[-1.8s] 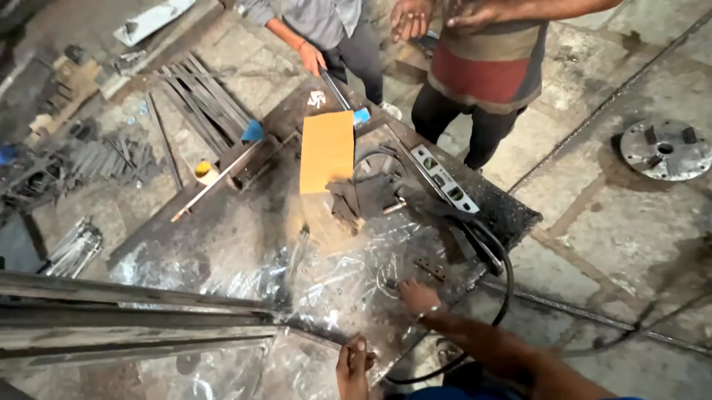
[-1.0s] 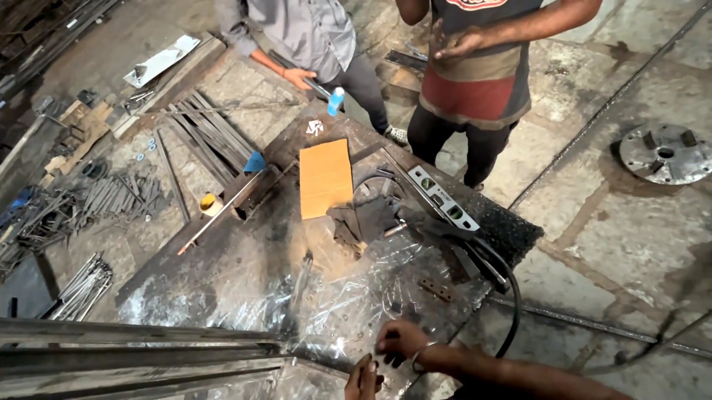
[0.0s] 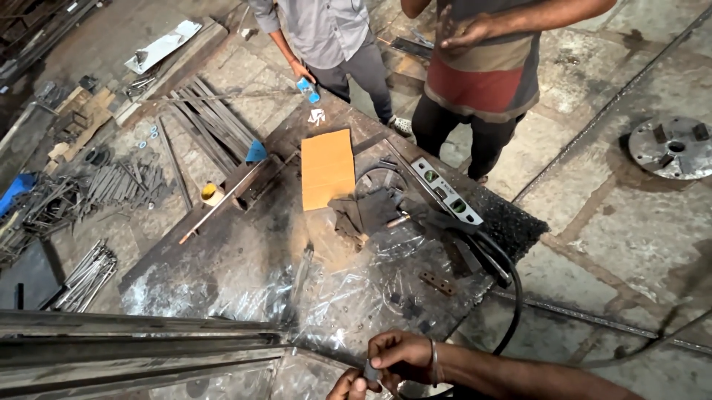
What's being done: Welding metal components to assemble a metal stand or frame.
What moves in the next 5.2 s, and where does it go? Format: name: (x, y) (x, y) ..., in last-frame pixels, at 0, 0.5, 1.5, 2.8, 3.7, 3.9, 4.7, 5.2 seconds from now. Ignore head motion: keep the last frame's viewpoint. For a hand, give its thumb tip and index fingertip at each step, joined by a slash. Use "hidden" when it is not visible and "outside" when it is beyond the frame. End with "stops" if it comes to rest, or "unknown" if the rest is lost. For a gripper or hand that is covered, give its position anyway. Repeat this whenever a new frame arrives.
small square metal cap plate: (372, 372) (375, 370) (385, 372) hidden outside outside outside outside
left hand: (361, 379)/(371, 376) (365, 374)/(373, 371) (371, 367)/(380, 372) (332, 391)/(341, 367) outside outside outside outside
right hand: (376, 362)/(378, 365) (378, 360)/(383, 362) (393, 365)/(399, 370) outside outside outside outside outside

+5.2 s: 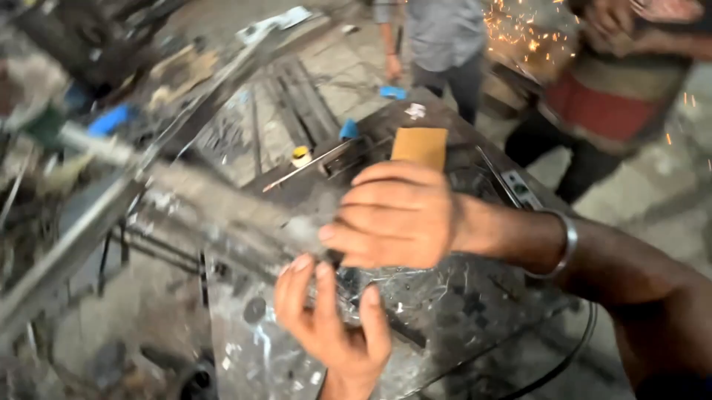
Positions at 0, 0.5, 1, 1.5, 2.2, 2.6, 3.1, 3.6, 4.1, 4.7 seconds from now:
small square metal cap plate: (333, 257) (446, 313) (484, 299) (497, 309) (498, 258) (463, 242) (445, 239) (387, 239) (349, 244) (345, 257)
left hand: (367, 288)/(324, 266) (343, 272)/(285, 259) (361, 281)/(309, 288) (372, 275)/(323, 261) (378, 280)/(297, 277) (373, 276)/(318, 263) (372, 273)/(300, 276) (365, 272)/(312, 256) (367, 280)/(325, 262) (366, 284)/(329, 267)
right hand: (337, 259)/(327, 230) (446, 321)/(445, 298) (487, 309)/(482, 289) (503, 319)/(495, 301) (501, 269)/(501, 247) (467, 256)/(463, 223) (450, 253)/(450, 233) (390, 243)/(385, 211) (356, 249)/(348, 222) (348, 262)/(339, 236)

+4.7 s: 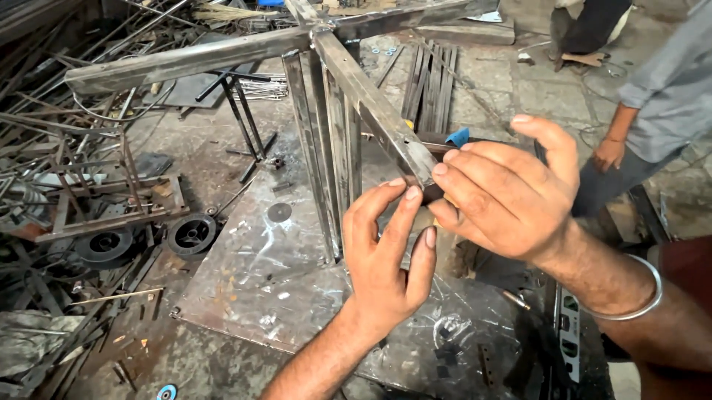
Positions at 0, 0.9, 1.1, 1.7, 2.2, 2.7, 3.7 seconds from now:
small square metal cap plate: (432, 192) (436, 187) (437, 186) (444, 190) (451, 186) (450, 187) hidden
left hand: (426, 230)/(416, 188) (434, 224)/(421, 184) (435, 224)/(422, 185) (441, 223)/(430, 187) (436, 197)/(420, 163) (437, 189)/(391, 144) (422, 203)/(374, 169)
right hand: (431, 199)/(442, 170) (438, 191)/(444, 163) (440, 189)/(446, 162) (445, 189)/(451, 165) (451, 189)/(457, 167) (450, 181)/(459, 158) (537, 324)/(558, 323)

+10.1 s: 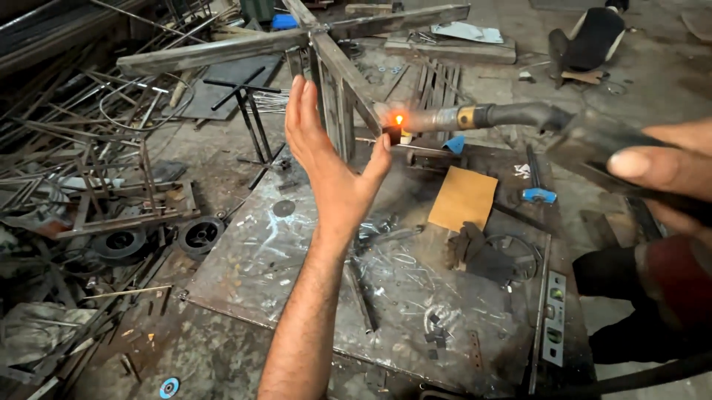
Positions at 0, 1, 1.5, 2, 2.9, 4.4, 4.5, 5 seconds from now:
small square metal cap plate: (392, 134) (389, 136) (393, 138) (407, 171) stops
MIG welding torch: (590, 144) (578, 145) hidden hidden (469, 359) (278, 235) stops
left hand: (386, 137)/(307, 90) (391, 140)/(307, 92) (389, 140)/(312, 92) (382, 145)/(308, 98) (282, 201)/(277, 146) (207, 264)/(255, 230) (207, 263)/(257, 230) (216, 271)/(259, 226)

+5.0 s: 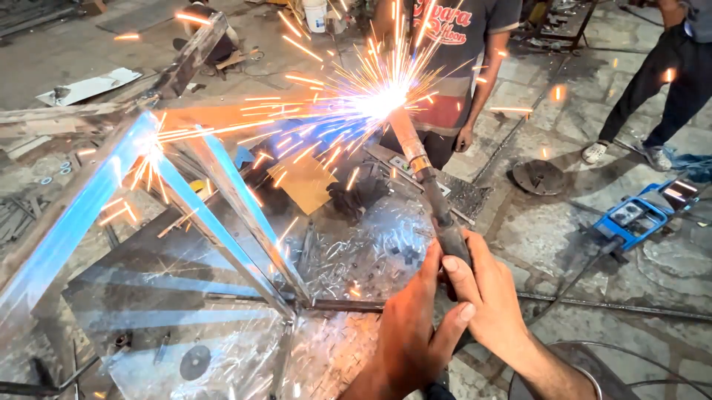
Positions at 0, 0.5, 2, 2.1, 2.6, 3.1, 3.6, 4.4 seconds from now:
MIG welding torch: (447, 230) (449, 228) (438, 212) (421, 212) (429, 208) stops
left hand: (467, 310)/(430, 246) (467, 308)/(431, 243) (378, 288)/(337, 276) (376, 258)/(331, 252) (342, 209)/(299, 224) (367, 216)/(329, 227) (392, 274)/(366, 277) (376, 323)/(354, 326)
right hand: (448, 259)/(449, 233) (450, 256)/(451, 234) (436, 213)/(439, 232) (419, 216)/(422, 228) (435, 240)/(442, 233) unknown

